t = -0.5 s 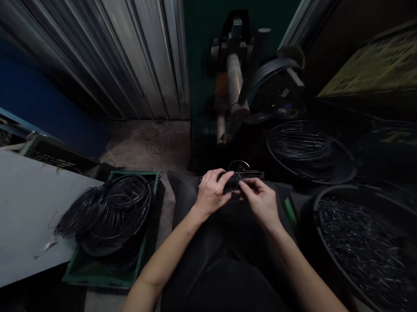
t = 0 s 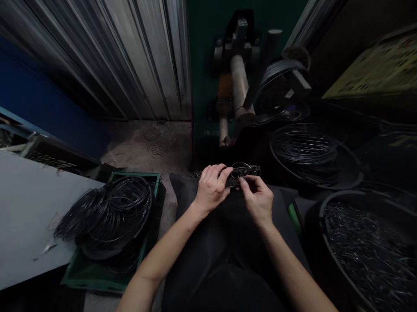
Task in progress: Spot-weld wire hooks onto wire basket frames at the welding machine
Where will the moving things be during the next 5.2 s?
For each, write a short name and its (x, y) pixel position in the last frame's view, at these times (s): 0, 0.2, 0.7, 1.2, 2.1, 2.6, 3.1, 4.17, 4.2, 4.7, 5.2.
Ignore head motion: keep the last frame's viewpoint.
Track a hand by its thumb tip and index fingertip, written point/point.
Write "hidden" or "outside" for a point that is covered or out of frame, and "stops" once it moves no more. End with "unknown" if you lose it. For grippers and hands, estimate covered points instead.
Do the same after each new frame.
small oval wire basket frame: (235, 176) (233, 174) (227, 170) (226, 164) (226, 151) (226, 150) (226, 149) (226, 149) (226, 149) (228, 147) (232, 149)
left hand: (227, 185)/(232, 169) (225, 183)/(230, 167) (225, 178)/(231, 165) (223, 173)/(229, 159) (223, 161)/(228, 150) (223, 159)/(227, 148) (223, 157)/(228, 146) (223, 157)/(227, 150) stops
right hand: (241, 179)/(241, 179) (237, 178)/(238, 178) (236, 172)/(239, 173) (232, 172)/(232, 170) (232, 159)/(230, 159) (232, 157)/(230, 157) (232, 156)/(230, 155) (231, 158)/(229, 157) (231, 158)/(229, 157) (231, 158)/(229, 157) (262, 187)/(262, 181)

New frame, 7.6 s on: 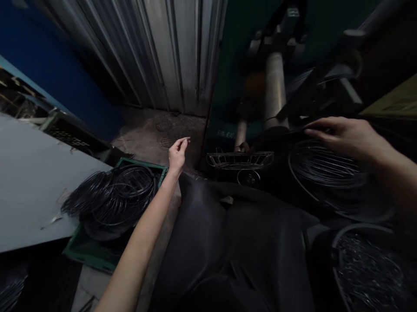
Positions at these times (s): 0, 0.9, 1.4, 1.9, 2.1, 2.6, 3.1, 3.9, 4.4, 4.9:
small oval wire basket frame: (240, 159) (240, 159) (242, 160) (243, 159) (244, 158) (243, 164) (248, 186) (208, 192) (191, 195) (203, 173)
left hand: (186, 140)/(188, 139) (231, 147)/(235, 146) (235, 150)/(238, 151) (233, 151)/(234, 152) (233, 151)/(234, 152) (232, 159)/(235, 160) (242, 186)/(241, 186) (191, 174)/(189, 176) (154, 197)/(157, 196) (162, 197)/(161, 195)
right hand: (303, 129)/(304, 129) (319, 158)/(312, 155) (264, 147)/(258, 148) (264, 149)/(262, 150) (263, 150)/(262, 150) (265, 153)/(262, 155) (288, 232)/(282, 225) (253, 228)/(246, 221) (221, 231)/(218, 229) (245, 213)/(238, 202)

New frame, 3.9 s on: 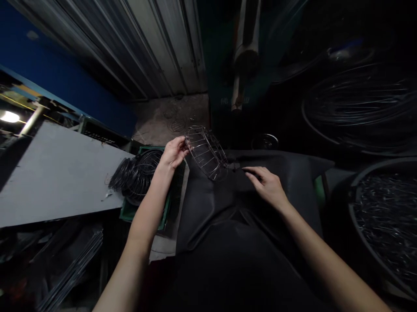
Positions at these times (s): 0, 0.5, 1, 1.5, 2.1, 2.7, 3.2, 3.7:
small oval wire basket frame: (206, 153) (197, 162) (200, 136) (226, 163) (239, 169) (240, 173) (238, 183) (241, 179)
left hand: (185, 137)/(183, 139) (165, 166)/(166, 164) (170, 165)/(170, 163) (195, 177)/(196, 172) (209, 180)/(210, 176) (222, 178)/(228, 175) (226, 184)/(235, 181) (226, 184)/(229, 185)
right hand: (247, 173)/(243, 170) (222, 183)/(221, 182) (220, 148)/(220, 146) (240, 166)/(239, 163) (252, 158)/(251, 156) (252, 164)/(250, 162) (250, 166)/(248, 169) (249, 158)/(246, 161)

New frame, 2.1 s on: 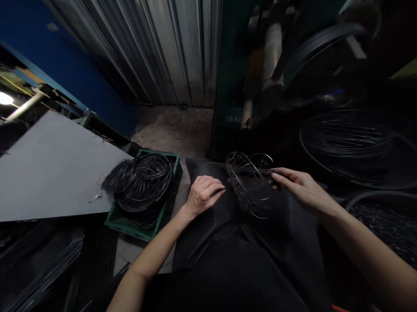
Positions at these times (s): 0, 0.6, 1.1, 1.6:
small oval wire basket frame: (248, 184) (248, 188) (246, 197) (250, 193)
left hand: (223, 191)/(224, 188) (236, 191)/(240, 189) (239, 198)/(247, 196) (239, 198)/(240, 199)
right hand: (271, 175)/(265, 173) (271, 180)/(264, 178) (265, 183)/(260, 185) (263, 174)/(258, 177)

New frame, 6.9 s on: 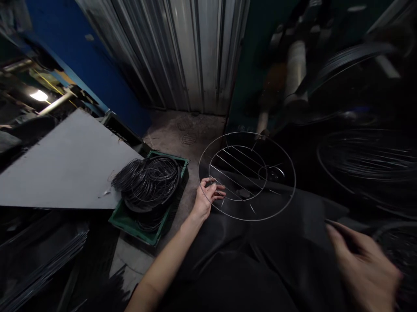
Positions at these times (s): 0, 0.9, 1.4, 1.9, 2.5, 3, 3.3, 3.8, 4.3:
round wire basket frame with crossbars: (245, 175) (248, 177) (248, 177) (248, 180) (250, 181) (247, 180) (241, 176) (254, 155) (267, 135)
left hand: (219, 184)/(214, 181) (227, 184)/(221, 182) (228, 188)/(223, 184) (230, 192)/(230, 189) (233, 195)/(233, 193) (229, 195)/(230, 192) (227, 190)/(228, 188) (239, 162)/(240, 160) (247, 138)/(248, 139)
right hand: (323, 224)/(323, 218) (293, 201)/(292, 199) (294, 199)/(293, 197) (295, 200)/(294, 198) (296, 202)/(296, 199) (293, 197)/(293, 194) (287, 184)/(286, 183) (294, 168)/(294, 170) (314, 144)/(313, 146)

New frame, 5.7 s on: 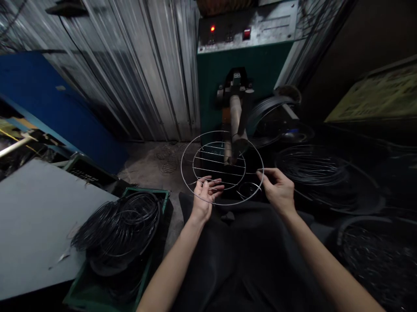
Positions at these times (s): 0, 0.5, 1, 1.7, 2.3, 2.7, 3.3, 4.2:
round wire basket frame with crossbars: (222, 167) (218, 165) (212, 163) (212, 162) (212, 162) (215, 161) (213, 161) (218, 168)
left hand: (210, 179)/(210, 180) (208, 178)/(208, 178) (203, 176)/(203, 176) (202, 175)/(203, 175) (202, 174)/(203, 174) (201, 173)/(204, 174) (202, 174)/(204, 174) (206, 182)/(205, 182)
right hand: (258, 173)/(259, 172) (252, 167)/(252, 166) (244, 165)/(246, 165) (243, 164)/(245, 163) (243, 163)/(244, 163) (243, 164)/(245, 164) (242, 163)/(244, 164) (265, 178)/(264, 172)

